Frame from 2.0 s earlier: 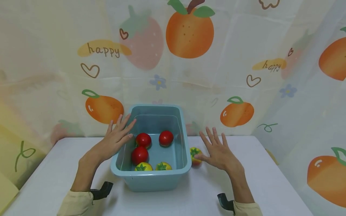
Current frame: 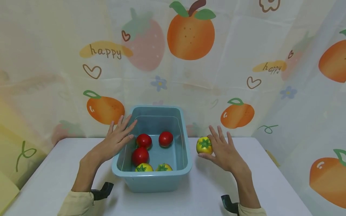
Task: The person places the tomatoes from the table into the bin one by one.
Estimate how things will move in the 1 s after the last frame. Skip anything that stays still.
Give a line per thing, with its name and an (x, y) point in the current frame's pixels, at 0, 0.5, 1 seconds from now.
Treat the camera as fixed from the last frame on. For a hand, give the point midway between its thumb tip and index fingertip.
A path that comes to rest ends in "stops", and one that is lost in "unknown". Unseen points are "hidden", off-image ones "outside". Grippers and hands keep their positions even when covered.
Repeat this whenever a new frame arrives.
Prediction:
yellow tomato with green leaves: (204, 146) (203, 138) (176, 151)
right hand: (199, 145) (199, 137) (174, 146)

